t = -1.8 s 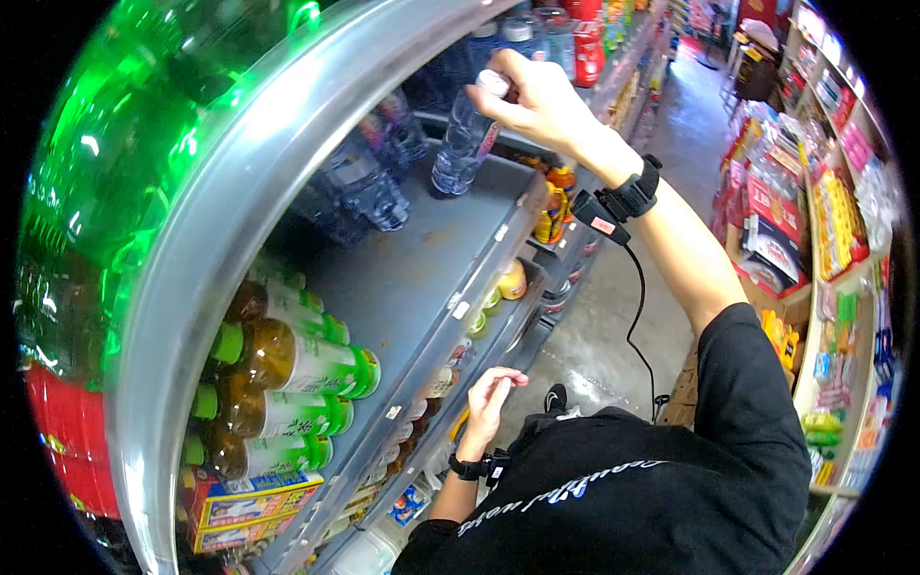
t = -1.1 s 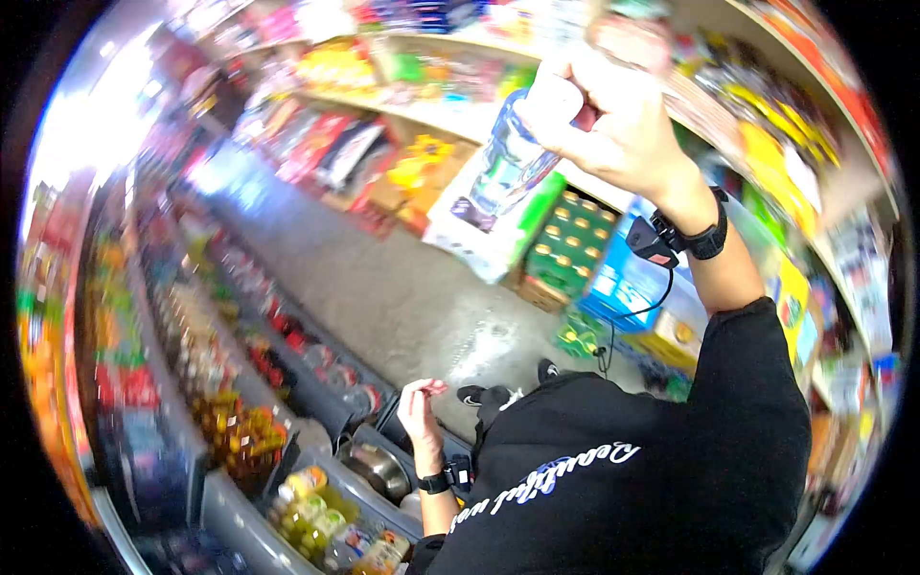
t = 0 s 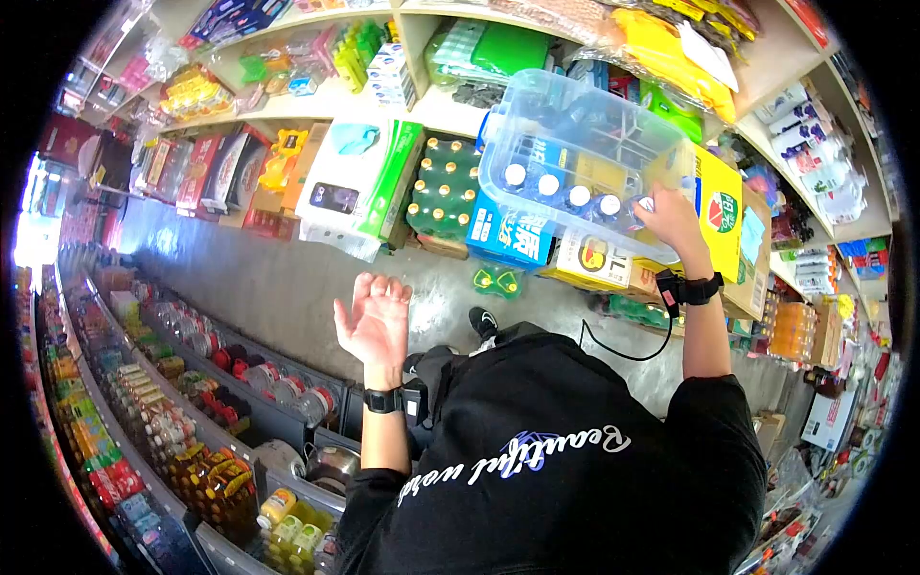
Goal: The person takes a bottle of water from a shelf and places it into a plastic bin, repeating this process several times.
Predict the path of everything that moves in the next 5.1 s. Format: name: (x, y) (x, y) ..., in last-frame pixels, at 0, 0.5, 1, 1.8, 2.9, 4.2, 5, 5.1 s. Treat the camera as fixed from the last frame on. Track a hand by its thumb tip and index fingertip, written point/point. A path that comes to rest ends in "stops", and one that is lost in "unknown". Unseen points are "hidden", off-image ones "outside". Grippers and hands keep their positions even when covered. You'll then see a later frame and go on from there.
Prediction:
left hand: (328, 301)/(366, 279) (305, 350)/(327, 324) (284, 495)/(287, 464) outside outside outside outside outside
right hand: (636, 205)/(654, 199) (644, 185)/(660, 183) (331, 374)/(351, 359) (131, 500)/(135, 500) outside outside outside outside

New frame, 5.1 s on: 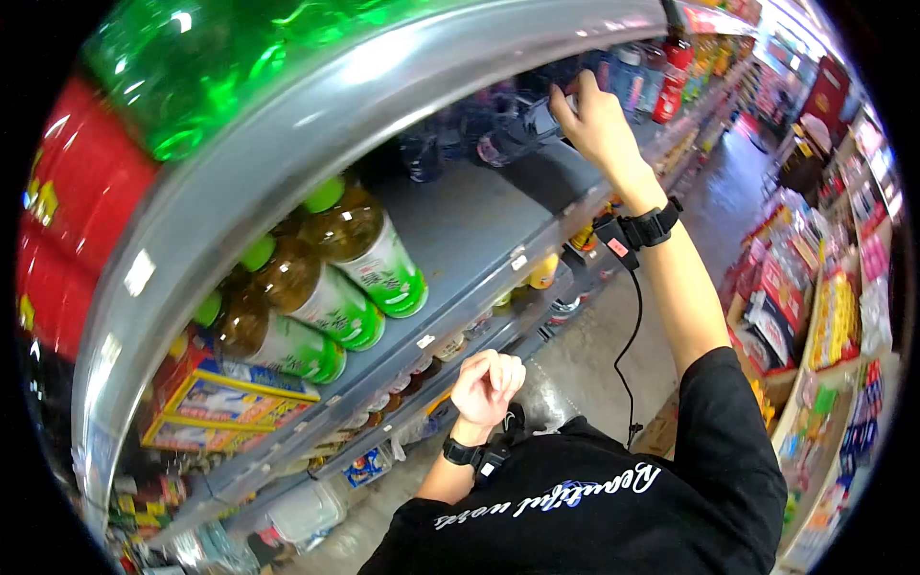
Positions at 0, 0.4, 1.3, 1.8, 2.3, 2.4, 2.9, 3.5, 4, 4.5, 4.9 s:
clear water bottle with white cap: (523, 132) (768, 237) outside outside outside outside outside outside outside outside hidden
left hand: (480, 358)/(489, 389) (577, 345)/(571, 375) (741, 454)/(726, 463) (751, 465)/(736, 472) (751, 467)/(737, 475) (751, 467)/(738, 475) (750, 469)/(737, 477) (744, 456)/(731, 464) (737, 454)/(723, 464) (733, 456)/(719, 467) (726, 447)/(713, 459)
right hand: (550, 91)/(574, 92) (829, 230)/(826, 243) unknown

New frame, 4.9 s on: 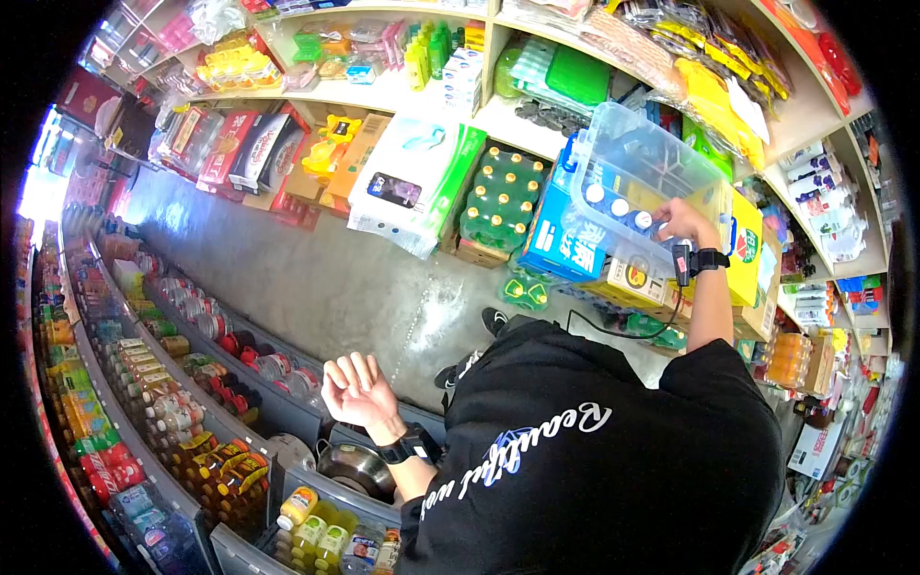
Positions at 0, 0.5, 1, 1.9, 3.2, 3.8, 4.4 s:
clear water bottle with white cap: hidden hidden hidden outside (180, 556) (464, 75) (623, 141)
left hand: (324, 374)/(343, 390) (327, 381)/(347, 395) (300, 461)/(322, 465) outside (352, 569)/(367, 563) (303, 425)/(321, 435) (299, 370)/(319, 383)
right hand: (660, 241)/(655, 219) (658, 238)/(656, 216) (438, 199)/(430, 196) outside (144, 549)/(142, 530) outside/(514, 2) (625, 117)/(641, 123)

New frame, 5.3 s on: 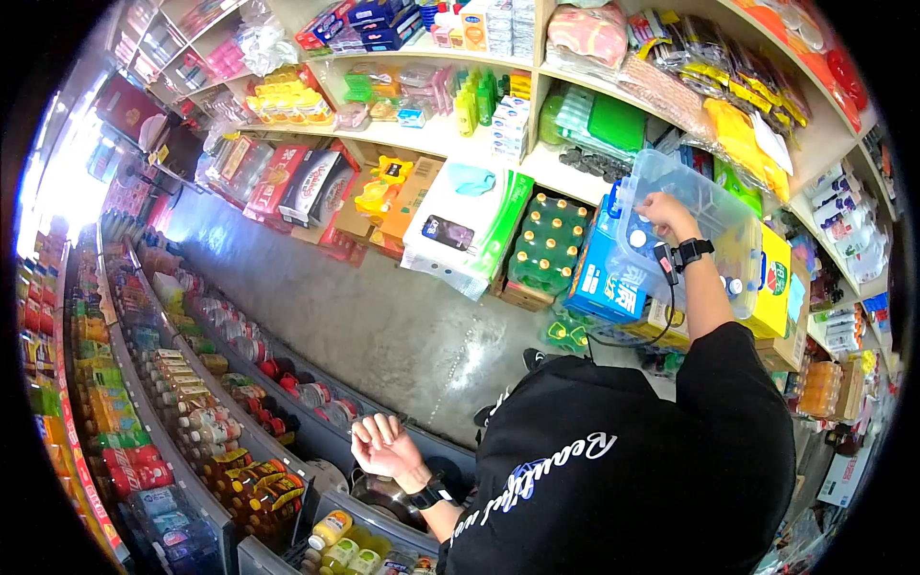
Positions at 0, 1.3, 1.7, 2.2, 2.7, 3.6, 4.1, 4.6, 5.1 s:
clear water bottle with white cap: (640, 220) hidden hidden hidden hidden (620, 241) stops
clear water bottle with white cap: hidden outside outside outside (217, 546) (683, 242) (650, 245) (639, 246) (640, 256)
left hand: (352, 434)/(369, 444) outside outside outside outside/(375, 573) (389, 440)/(405, 452) (375, 443)/(391, 454) (369, 445)/(384, 455) (356, 460)/(373, 467)
right hand: (634, 211)/(646, 210) outside outside outside (182, 524)/(177, 498) (708, 214)/(722, 220) (658, 226)/(676, 225) (636, 245)/(649, 247) (633, 197)/(654, 200)

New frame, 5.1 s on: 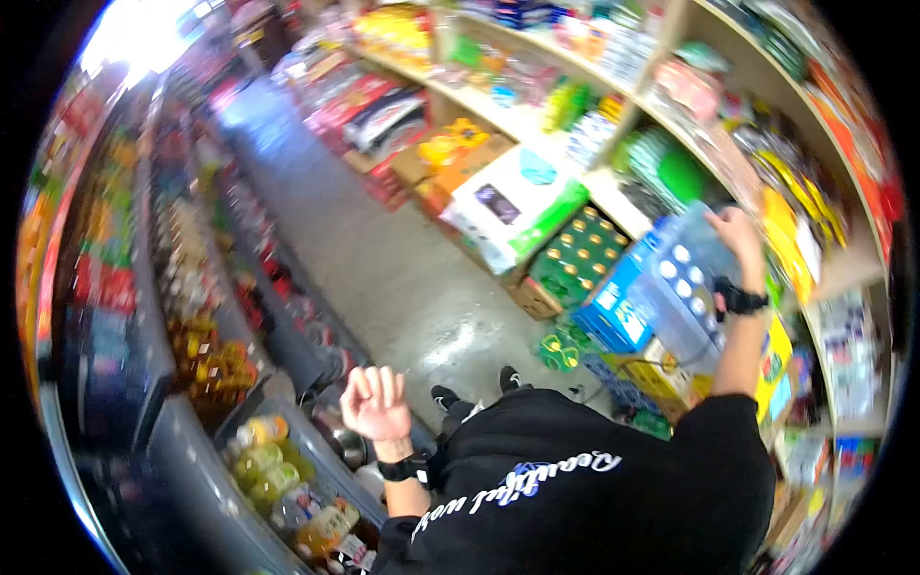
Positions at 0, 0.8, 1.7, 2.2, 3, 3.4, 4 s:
clear water bottle with white cap: (139, 547) (139, 547) (148, 535) (128, 520) (682, 135) (765, 252) (706, 294)
left hand: (346, 382)/(364, 397) (311, 523)/(334, 524) (302, 552)/(322, 550) (291, 510)/(314, 515) (364, 358)/(374, 379) (399, 321)/(404, 347) (396, 322)/(403, 348)
right hand: (705, 215)/(721, 226) (138, 427)/(142, 404) (126, 514)/(113, 507) (105, 443)/(100, 414) (721, 95)/(729, 94) (786, 232)/(796, 245) (719, 281)/(729, 288)

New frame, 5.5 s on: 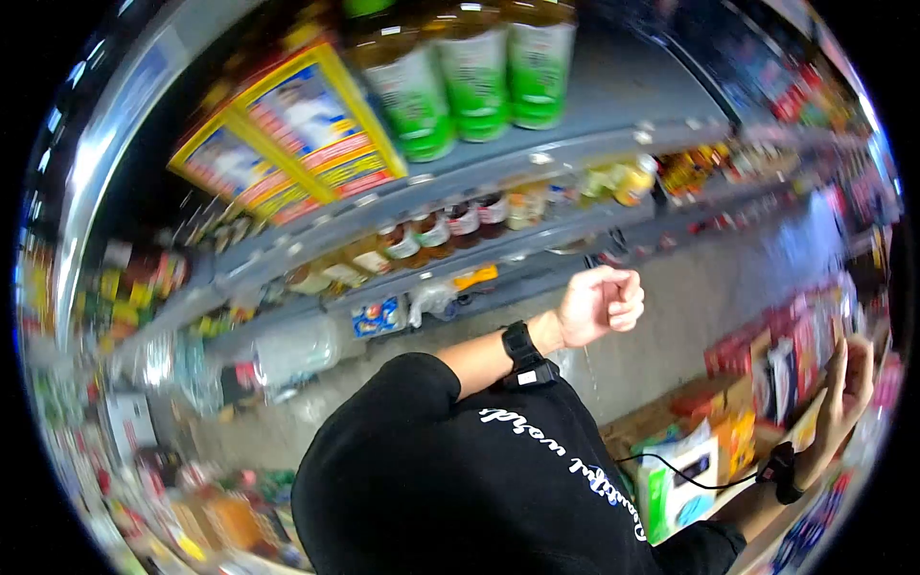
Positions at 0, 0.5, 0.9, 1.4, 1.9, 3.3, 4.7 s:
clear water bottle with white cap: hidden hidden hidden (619, 11) (624, 16) outside outside
left hand: (624, 271)/(617, 300) (533, 229)/(537, 261) (506, 204)/(516, 239) (495, 201)/(506, 236) (512, 214)/(518, 248) (748, 357)/(734, 365) (743, 421)/(733, 425)
right hand: (841, 351)/(840, 349) (683, 11)/(681, 9) outside outside outside unknown

